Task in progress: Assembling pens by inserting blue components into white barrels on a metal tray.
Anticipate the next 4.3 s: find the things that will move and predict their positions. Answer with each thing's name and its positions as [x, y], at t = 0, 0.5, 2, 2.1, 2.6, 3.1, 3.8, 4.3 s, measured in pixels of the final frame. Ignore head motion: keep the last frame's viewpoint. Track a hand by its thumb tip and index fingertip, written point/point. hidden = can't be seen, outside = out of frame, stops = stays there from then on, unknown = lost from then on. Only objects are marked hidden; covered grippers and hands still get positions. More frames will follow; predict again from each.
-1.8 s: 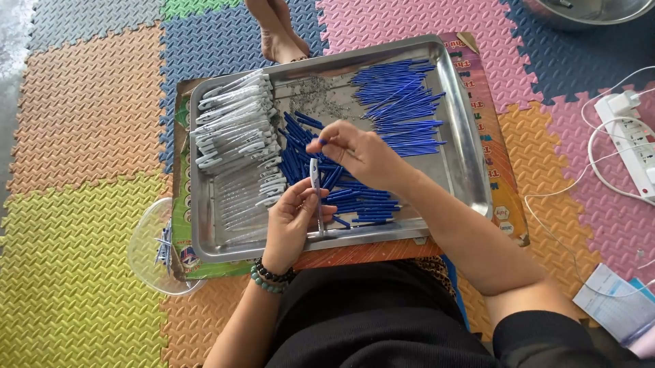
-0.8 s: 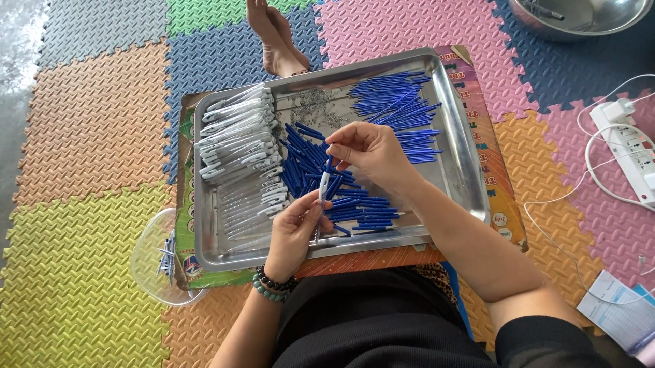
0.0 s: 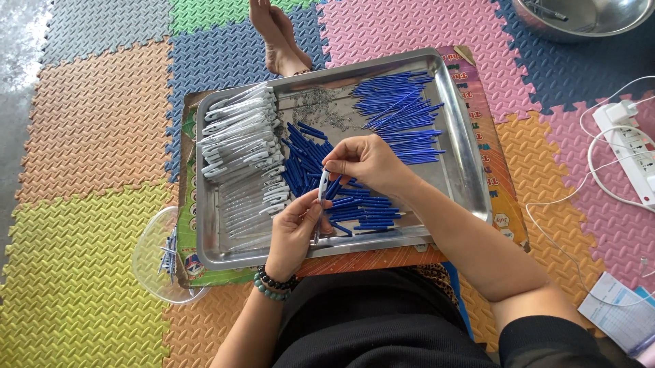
white and clear pen barrel: [320, 202] [320, 203] [148, 224] [148, 232] hidden hidden hidden hidden
white and clear pen barrel: hidden hidden [269, 242] [269, 242] [269, 242] [283, 233] [280, 235] [277, 238]
left hand: [317, 206]/[321, 187] [316, 207]/[321, 189] [153, 236]/[143, 224] [150, 242]/[141, 234] [218, 209]/[210, 196] [294, 221]/[290, 212] [297, 222]/[290, 218] [288, 218]/[279, 212]
right hand: [326, 166]/[327, 165] [327, 168]/[327, 167] [355, 130]/[358, 130] [356, 128]/[354, 126] [350, 139]/[340, 130] [350, 140]/[335, 130] [346, 146]/[337, 140] [344, 147]/[337, 143]

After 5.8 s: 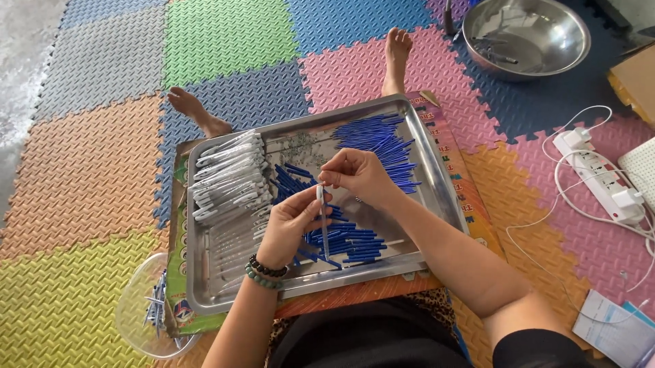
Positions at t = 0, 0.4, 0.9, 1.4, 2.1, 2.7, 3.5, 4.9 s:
white and clear pen barrel: [323, 219] [324, 221] [319, 219] [315, 218] [316, 221] [318, 230] [323, 233] [301, 220]
thin blue ink refill: hidden hidden hidden hidden [358, 158] [328, 193] hidden hidden
left hand: [316, 203]/[319, 185] [318, 204]/[321, 188] [311, 199]/[312, 177] [305, 196]/[307, 176] [310, 199]/[313, 181] [319, 208]/[324, 193] [319, 215]/[325, 191] [288, 198]/[294, 175]
right hand: [323, 176]/[324, 168] [322, 185]/[324, 177] [365, 155]/[362, 155] [372, 173]/[376, 171] [368, 165]/[373, 168] [330, 188]/[330, 184] [341, 209]/[370, 123] [330, 223]/[329, 218]

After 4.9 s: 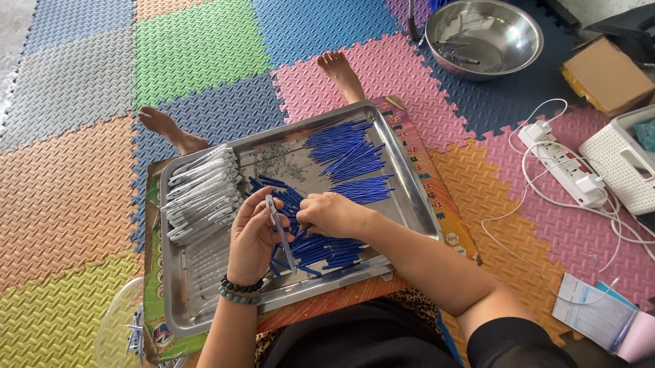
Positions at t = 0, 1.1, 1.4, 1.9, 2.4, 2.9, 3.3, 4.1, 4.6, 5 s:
white and clear pen barrel: [280, 231] [283, 230] [283, 226] [289, 228] [290, 229] [289, 230] [295, 235] stops
short blue pen plunger: hidden [310, 165] [281, 199] [288, 190] [287, 189] [288, 200] [302, 193] [303, 191] [302, 196] [300, 201]
left hand: [264, 210]/[269, 187] [269, 210]/[272, 187] [268, 208]/[270, 186] [278, 210]/[279, 188] [282, 211]/[282, 190] [279, 212]/[280, 192] [290, 217]/[293, 197] [295, 219]/[297, 197] [297, 221]/[300, 200] [295, 220]/[298, 203]
right hand: [310, 231]/[309, 226] [310, 176]/[307, 159] [296, 205]/[287, 198] [298, 186]/[291, 183] [294, 188]/[294, 189] [293, 207]/[291, 200] [303, 183]/[299, 173] [305, 180]/[306, 170] [302, 185]/[301, 181] [299, 191]/[299, 189]

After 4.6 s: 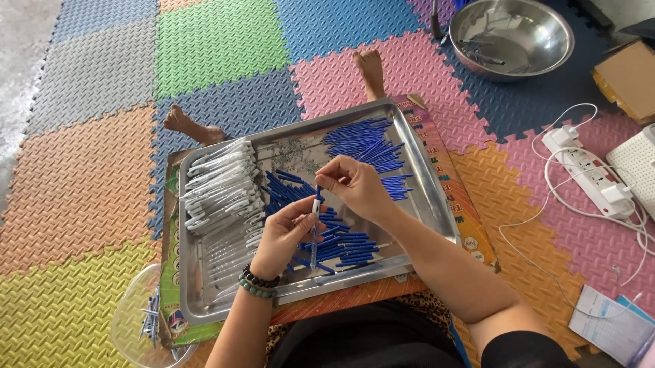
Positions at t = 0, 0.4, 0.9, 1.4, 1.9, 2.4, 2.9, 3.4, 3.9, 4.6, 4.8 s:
white and clear pen barrel: [314, 232] [313, 232] [314, 204] [316, 205] [195, 210] [139, 289] hidden hidden hidden hidden hidden
white and clear pen barrel: hidden hidden hidden hidden [255, 286] [255, 286] [255, 286] [266, 281] [256, 271] [306, 225] [310, 227]
left hand: [312, 216]/[315, 196] [310, 215]/[313, 198] [312, 215]/[317, 202] [312, 216]/[317, 203] [207, 223]/[196, 201] [137, 305]/[138, 296] [240, 282]/[243, 272] [264, 289]/[260, 277] [247, 277]/[250, 269] [305, 214]/[304, 182] [305, 214]/[304, 186]
right hand: [319, 180]/[318, 176] [316, 186]/[315, 184] [327, 167]/[327, 170] [327, 169]/[327, 173] [324, 184]/[320, 180] [325, 181]/[328, 178] [332, 169]/[320, 158] [348, 145]/[347, 129] [371, 121]/[376, 104] [351, 136]/[351, 124] [319, 178]/[315, 166]

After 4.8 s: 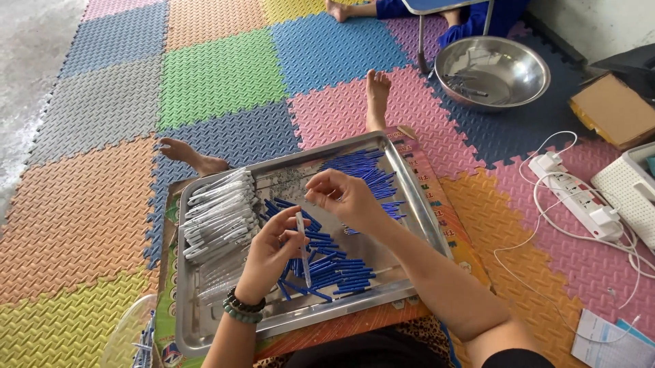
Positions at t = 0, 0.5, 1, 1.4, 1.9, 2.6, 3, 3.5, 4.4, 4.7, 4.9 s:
white and clear pen barrel: [304, 247] [307, 252] [307, 251] [307, 253] [304, 252] [301, 252] [301, 252] [309, 260] [289, 245] stops
short blue pen plunger: hidden hidden hidden hidden hidden hidden hidden hidden hidden [311, 218] [300, 201]
left hand: [299, 234]/[298, 207] [304, 240]/[300, 217] [304, 242]/[300, 220] [303, 241]/[299, 220] [301, 241]/[301, 213] [296, 239]/[297, 210] [298, 239]/[300, 208] [309, 250]/[315, 221] [279, 229]/[280, 201] [277, 226]/[275, 197] [284, 230]/[284, 203]
right hand: [312, 199]/[309, 188] [304, 215]/[302, 206] [304, 215]/[303, 211] [307, 218]/[304, 220] [383, 201]/[379, 193] [379, 197]/[382, 196] [331, 200]/[326, 200] [328, 204]/[322, 206] [315, 217]/[318, 212] [318, 221]/[322, 216] [309, 203]/[307, 199]

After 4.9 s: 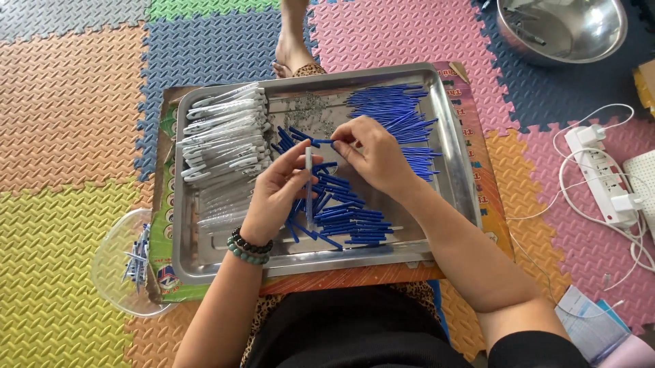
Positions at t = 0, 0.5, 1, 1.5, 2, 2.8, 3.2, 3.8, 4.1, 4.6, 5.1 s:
white and clear pen barrel: [309, 186] [313, 190] [323, 197] [326, 199] [325, 201] [324, 198] [301, 193] [114, 245] hidden hidden hidden
short blue pen plunger: [324, 141] [332, 149] [339, 154] [339, 155] [338, 152] [334, 159] hidden hidden hidden hidden hidden
white and clear pen barrel: hidden hidden hidden hidden hidden hidden hidden [248, 228] [248, 228] [274, 224] [330, 182]
left hand: [303, 172]/[306, 142] [312, 178]/[318, 149] [324, 187]/[332, 161] [326, 189]/[335, 168] [322, 187]/[332, 167] [320, 185]/[328, 166] [297, 180]/[301, 157] [112, 258]/[109, 241] [172, 211]/[171, 202] [277, 223]/[285, 214] [332, 171]/[329, 164]
right hand: [334, 145]/[334, 141] [344, 146]/[340, 144] [343, 145]/[345, 133] [344, 146]/[340, 137] [344, 143]/[339, 136] [335, 157]/[331, 157] [346, 133]/[341, 125] [354, 145]/[356, 142] [354, 135]/[353, 136] [345, 139]/[346, 135] [345, 140]/[346, 133]

